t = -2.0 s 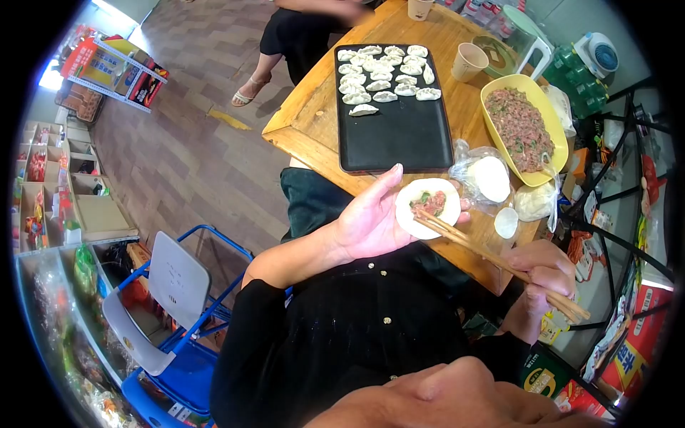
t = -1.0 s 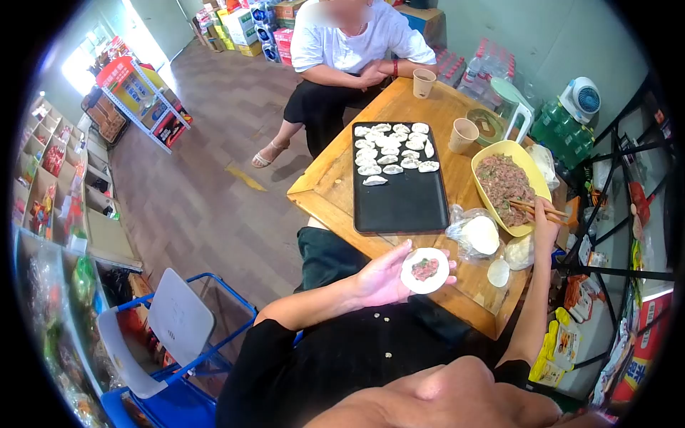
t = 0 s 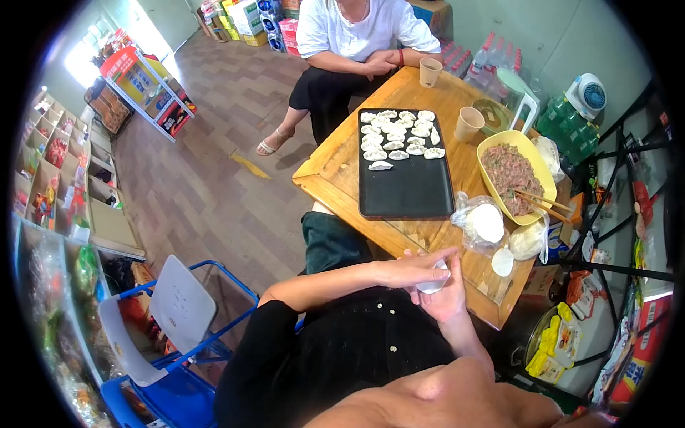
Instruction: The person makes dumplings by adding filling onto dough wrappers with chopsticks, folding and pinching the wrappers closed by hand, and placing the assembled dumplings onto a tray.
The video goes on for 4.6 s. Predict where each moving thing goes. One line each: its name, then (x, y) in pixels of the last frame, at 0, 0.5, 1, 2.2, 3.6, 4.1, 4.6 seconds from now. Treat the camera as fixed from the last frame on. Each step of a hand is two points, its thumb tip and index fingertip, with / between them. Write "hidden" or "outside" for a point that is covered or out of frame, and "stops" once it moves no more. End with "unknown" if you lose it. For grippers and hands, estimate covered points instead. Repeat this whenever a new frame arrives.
dumpling wrapper with meat filling: (431, 278) (436, 264) (466, 240) (479, 233) (482, 236) stops
left hand: (450, 273)/(452, 249) (440, 261)/(439, 225) (474, 132)/(470, 125) (488, 142)/(493, 139) (456, 231)/(472, 225) (452, 260)/(472, 252) (471, 269)/(484, 248)
right hand: (459, 254)/(418, 248) (458, 248)/(427, 241) (485, 216)/(455, 219) (506, 216)/(472, 207) stops

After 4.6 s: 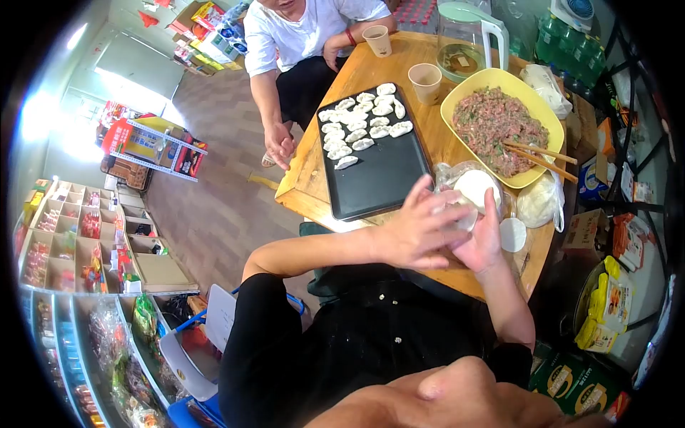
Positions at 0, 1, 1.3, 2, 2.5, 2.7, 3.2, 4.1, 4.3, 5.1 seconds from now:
dumpling wrapper with meat filling: (460, 216) (454, 211) (455, 210) (454, 209) (453, 213) (451, 215) (448, 220) (449, 215) (444, 219) (386, 262)
left hand: (445, 264)/(460, 233) (441, 88)/(436, 71) (446, 174)/(459, 150) (451, 264)/(466, 229) (429, 239)/(454, 237) (435, 242)/(453, 240) (440, 248)/(461, 249) (421, 237)/(439, 233) (422, 244)/(436, 243) (364, 294)/(378, 292)
right hand: (491, 185)/(443, 185) (491, 186)/(446, 180) (494, 185)/(449, 178) (497, 187)/(446, 182) (491, 187)/(444, 185) (490, 190)/(441, 187) (481, 190)/(431, 191) (482, 188)/(438, 188) (480, 194)/(435, 193) (428, 221)/(379, 230)

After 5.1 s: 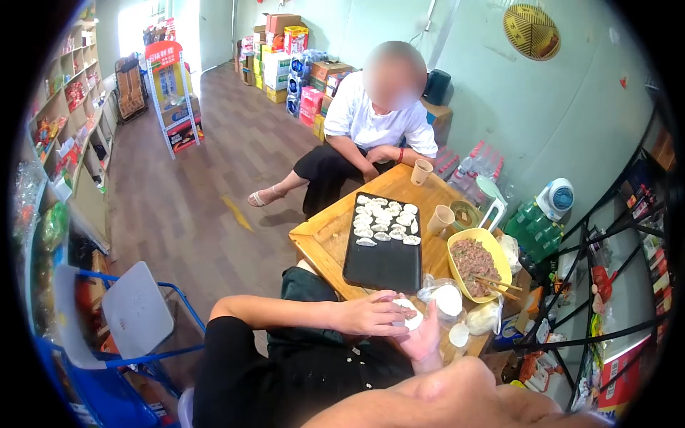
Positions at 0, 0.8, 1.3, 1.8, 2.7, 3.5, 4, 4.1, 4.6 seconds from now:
dumpling wrapper with meat filling: (407, 314) (379, 306) (384, 300) (387, 308) (395, 303) (396, 309) (411, 305) (415, 306) (440, 296)
left hand: (388, 330)/(404, 329) (367, 323)/(383, 323) (377, 305)/(382, 279) (378, 307)/(385, 277) (390, 303)/(386, 268) (390, 303)/(398, 282) (405, 244)/(410, 218) (413, 219)/(413, 196) (428, 303)/(429, 265)
right hand: (434, 298)/(405, 293) (405, 295)/(374, 291) (402, 294)/(375, 285) (379, 311)/(377, 296) (403, 304)/(392, 291) (390, 310)/(391, 297) (410, 305)/(406, 300) (414, 306)/(409, 302) (445, 299)/(443, 288)

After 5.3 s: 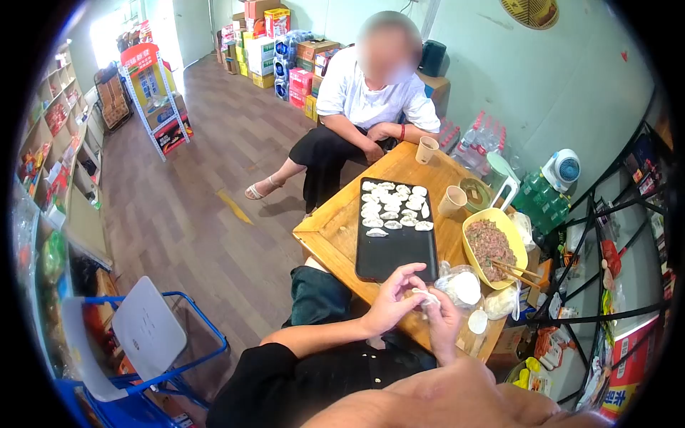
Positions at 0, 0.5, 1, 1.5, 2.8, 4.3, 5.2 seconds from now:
dumpling wrapper with meat filling: (425, 299) (408, 296) (401, 300) (396, 298) (375, 301) (372, 308) (387, 314)
left hand: (425, 297)/(425, 268) (410, 301)/(406, 262) (401, 295)/(404, 270) (398, 297)/(400, 273) (368, 300)/(380, 292) (365, 308)/(374, 303) (382, 311)/(387, 311)
right hand: (428, 302)/(426, 290) (410, 303)/(414, 283) (400, 308)/(409, 283) (397, 307)/(404, 286) (611, 314)/(629, 310) (616, 353)/(636, 352) (573, 350)/(590, 346)

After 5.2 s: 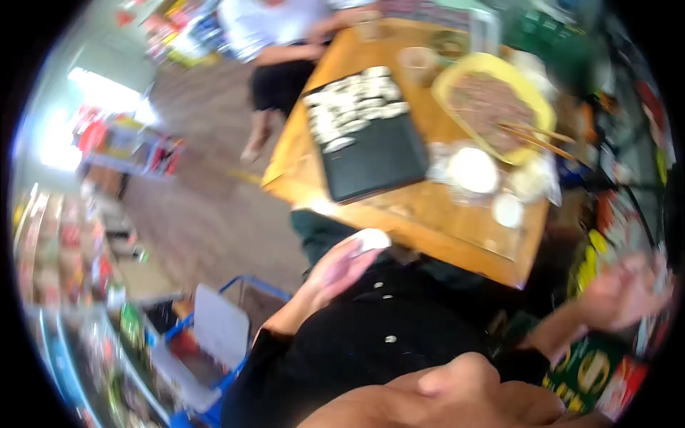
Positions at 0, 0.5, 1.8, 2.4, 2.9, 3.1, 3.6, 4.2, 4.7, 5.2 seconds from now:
dumpling wrapper with meat filling: (370, 241) (369, 257) (350, 220) (353, 215) (362, 221) (362, 220) (357, 218) stops
left hand: (358, 242)/(373, 235) (367, 262)/(377, 245) (342, 219)/(349, 206) (348, 217)/(351, 202) (363, 223)/(364, 202) (367, 222)/(367, 200) (369, 222)/(368, 196) (364, 224)/(361, 196) (365, 224)/(363, 196) (360, 225)/(355, 191)
right hand: (632, 276)/(654, 275) (628, 257)/(662, 240) (399, 238)/(404, 199) (379, 226)/(391, 183) (382, 224)/(395, 182) (385, 223)/(395, 185) (378, 224)/(385, 190) (378, 225)/(385, 191) (374, 227)/(382, 192) (374, 227)/(379, 196)

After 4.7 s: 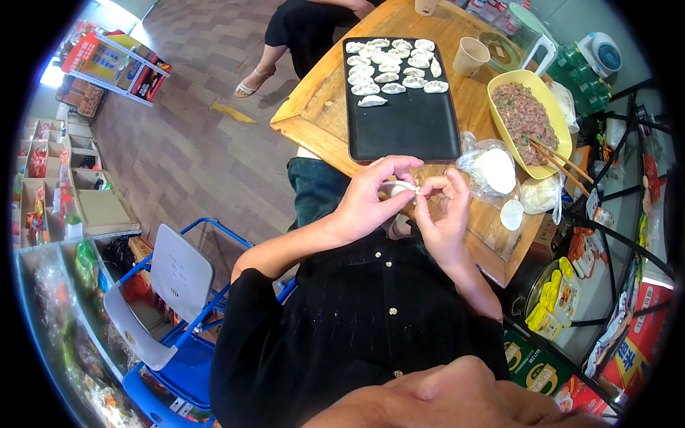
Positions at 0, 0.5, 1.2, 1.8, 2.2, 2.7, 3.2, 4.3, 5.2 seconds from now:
dumpling wrapper with meat filling: (400, 188) (399, 190) (399, 189) (395, 190) (397, 190) (395, 186) (390, 195) (379, 194) (387, 171)
left hand: (410, 193)/(417, 164) (402, 193)/(407, 156) (400, 193)/(402, 154) (396, 191)/(400, 164) (394, 187)/(393, 152) (395, 186)/(393, 151) (389, 188)/(385, 152) (376, 191)/(373, 153) (379, 172)/(371, 134)
right hand: (415, 199)/(445, 167) (413, 198)/(437, 170) (414, 195)/(442, 161) (406, 193)/(435, 158) (406, 191)/(432, 159) (399, 192)/(418, 161) (396, 194)/(412, 159) (385, 190)/(391, 160) (393, 184)/(409, 150)

